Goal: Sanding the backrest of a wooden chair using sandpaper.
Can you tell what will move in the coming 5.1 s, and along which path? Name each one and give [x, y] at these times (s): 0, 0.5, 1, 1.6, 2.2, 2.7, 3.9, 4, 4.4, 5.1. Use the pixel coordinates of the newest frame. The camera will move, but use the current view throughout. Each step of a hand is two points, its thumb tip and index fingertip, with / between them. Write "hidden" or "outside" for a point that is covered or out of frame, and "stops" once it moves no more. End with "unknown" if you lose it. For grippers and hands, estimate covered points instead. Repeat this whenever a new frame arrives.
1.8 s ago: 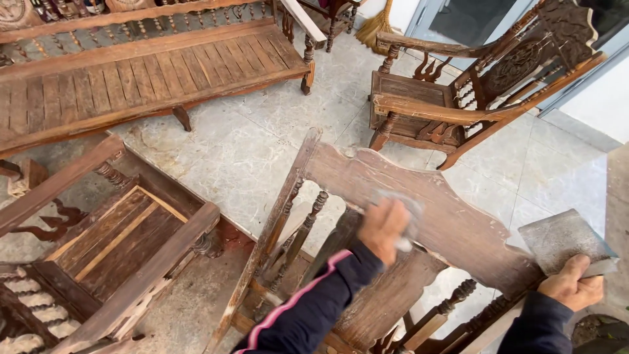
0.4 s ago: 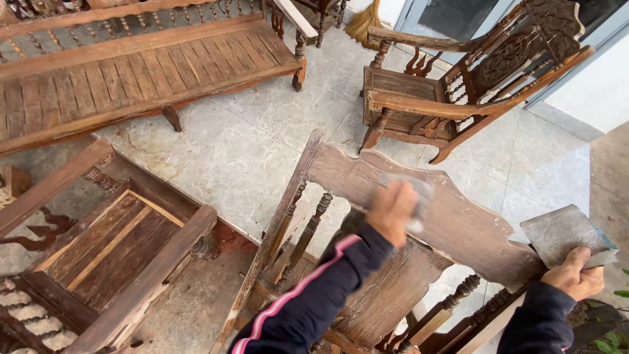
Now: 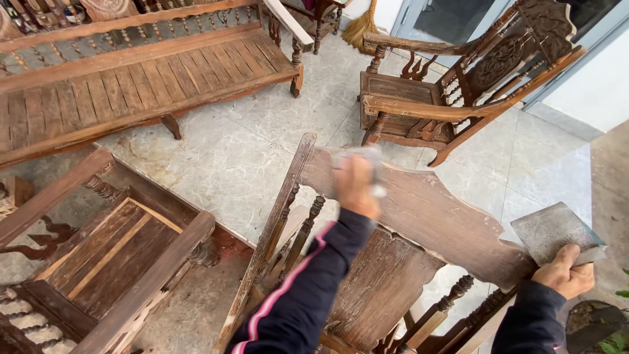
folded gray sandpaper: [360, 169] [386, 178] [412, 189] [477, 228] [431, 231] [449, 255] [330, 168] [329, 173] [340, 156] [316, 188]
left hand: [368, 182]/[362, 160] [394, 187]/[395, 173] [411, 198]/[410, 180] [470, 240]/[475, 217] [417, 241]/[431, 224] [430, 258]/[448, 249] [321, 181]/[326, 161] [328, 192]/[325, 170] [329, 169]/[335, 150] [309, 203]/[314, 185]
right hand: [571, 252]/[561, 271] [569, 250]/[557, 269] [574, 249]/[559, 261] [580, 247]/[562, 257] [579, 253]/[564, 264] [580, 255]/[565, 263] [571, 259]/[561, 277] [571, 258]/[562, 276] [574, 262]/[563, 273] [566, 259]/[560, 262]

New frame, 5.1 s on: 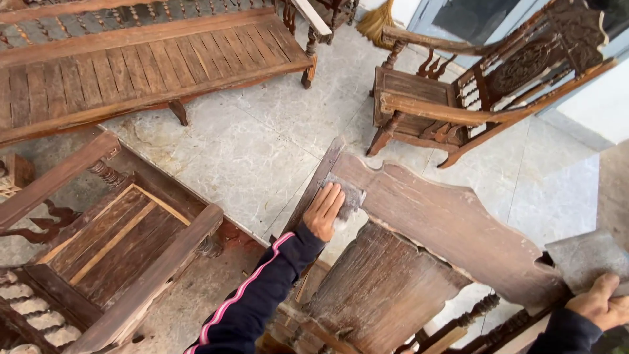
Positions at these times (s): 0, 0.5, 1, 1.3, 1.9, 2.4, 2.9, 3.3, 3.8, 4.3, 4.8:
folded gray sandpaper: [343, 198] [339, 199] [362, 177] [369, 182] [379, 186] [357, 189] [377, 219] [348, 196] [351, 181] [381, 182] [390, 182]
left hand: [335, 212]/[341, 194] [329, 212]/[335, 194] [373, 208]/[372, 197] [380, 203]/[375, 182] [368, 192]/[370, 177] [359, 198]/[351, 184] [373, 225]/[368, 211] [342, 212]/[344, 194] [356, 198]/[348, 180] [377, 197]/[384, 177] [378, 196]/[387, 174]
right hand: [602, 288]/[593, 290] [596, 288]/[585, 292] [603, 289]/[590, 301] [601, 287]/[587, 299] [600, 285]/[589, 298] [604, 290]/[592, 288] [605, 291]/[590, 288] [611, 289]/[600, 281] [603, 290]/[589, 301] [604, 287]/[588, 300] [614, 290]/[599, 316]

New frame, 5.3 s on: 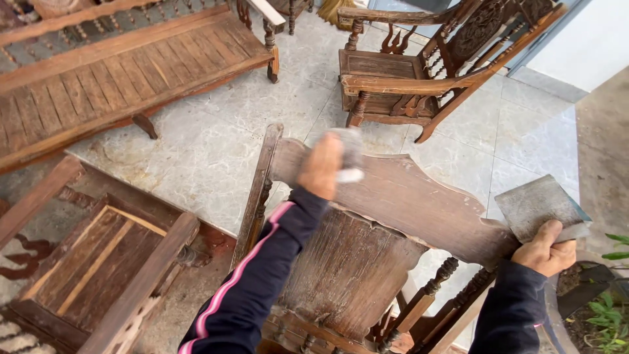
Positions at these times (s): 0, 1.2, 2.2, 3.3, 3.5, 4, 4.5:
folded gray sandpaper: [341, 154] [351, 184] [333, 201] [362, 205] [300, 171] [317, 160] [359, 168]
left hand: [339, 160]/[337, 142] [351, 200]/[353, 177] [334, 218]/[336, 198] [353, 210]/[358, 193] [314, 180]/[295, 160] [324, 176]/[319, 154] [363, 183]/[359, 161]
right hand: [560, 222]/[544, 245] [555, 227]/[542, 243] [553, 227]/[545, 250] [546, 234]/[539, 246] [552, 229]/[542, 246] [554, 227]/[545, 248] [558, 221]/[544, 236]

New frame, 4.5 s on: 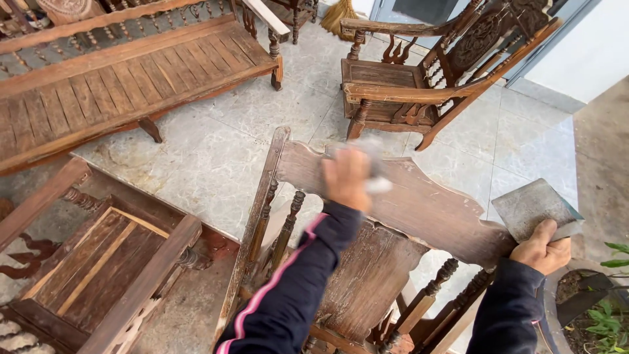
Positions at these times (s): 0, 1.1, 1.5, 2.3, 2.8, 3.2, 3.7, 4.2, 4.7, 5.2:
folded gray sandpaper: [362, 164] [342, 139] [340, 138] [337, 132] [336, 132] [336, 130] [336, 135] [334, 135] [332, 133] [331, 131]
light gray sandpaper sheet: [536, 210] [344, 176] [428, 209] [424, 223] [438, 251] [392, 197] [376, 176] [385, 156] [389, 181] [411, 197]
left hand: [365, 179]/[362, 157] [334, 142]/[330, 133] [329, 142]/[328, 133] [327, 134]/[326, 128] [327, 132]/[326, 128] [326, 131]/[324, 128] [327, 138]/[323, 130] [324, 142]/[321, 130] [323, 137]/[318, 130] [322, 135]/[319, 127]
right hand: [552, 223]/[538, 237] [344, 196]/[345, 173] [405, 222]/[424, 207] [408, 240]/[422, 220] [418, 259]/[439, 238] [383, 211]/[395, 191] [366, 195]/[374, 170] [376, 179]/[385, 152] [380, 203]/[389, 177] [396, 214]/[410, 191]

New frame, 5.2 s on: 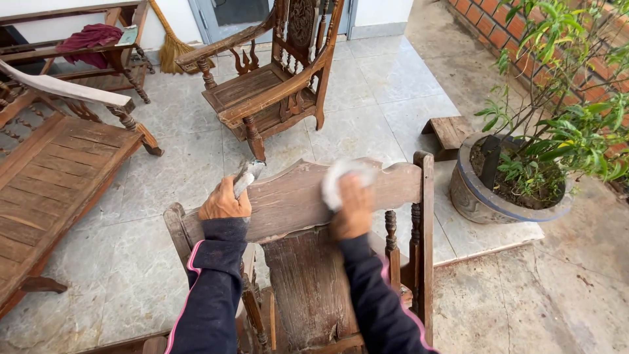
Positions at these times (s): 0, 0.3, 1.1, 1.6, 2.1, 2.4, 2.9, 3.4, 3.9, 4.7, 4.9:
folded gray sandpaper: [248, 176] [247, 175] [249, 174] [251, 175] [168, 186] [174, 191] stops
light gray sandpaper sheet: [348, 182] [342, 199] [396, 206] [382, 200] [377, 190] [261, 213] [234, 211] [230, 227] [302, 204] [298, 220] [361, 198]
left hand: [242, 185]/[234, 180] [241, 183]/[234, 180] [241, 182]/[237, 180] [246, 183]/[237, 180] [164, 195]/[168, 196] [158, 201]/[166, 197] stops
right hand: [347, 203]/[344, 178] [336, 211]/[337, 196] [380, 220]/[392, 199] [369, 220]/[375, 197] [367, 204]/[370, 183] [270, 225]/[251, 207] [239, 223]/[220, 205] [256, 228]/[236, 208] [300, 223]/[291, 198] [303, 236]/[292, 215] [348, 211]/[349, 190]

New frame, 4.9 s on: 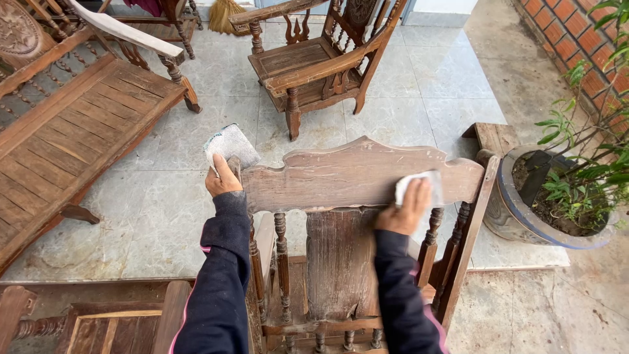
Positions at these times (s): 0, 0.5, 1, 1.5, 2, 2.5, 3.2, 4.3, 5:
light gray sandpaper sheet: [420, 189] [426, 179] [409, 166] [373, 160] [405, 184] [437, 179] [345, 188] [413, 152] [387, 216]
right hand: [401, 199]/[409, 178] [416, 196]/[420, 171] [400, 174]/[406, 153] [374, 177]/[371, 149] [399, 196]/[406, 173] [414, 190]/[425, 171] [338, 200]/[345, 179] [390, 168]/[398, 143] [381, 230]/[385, 209]

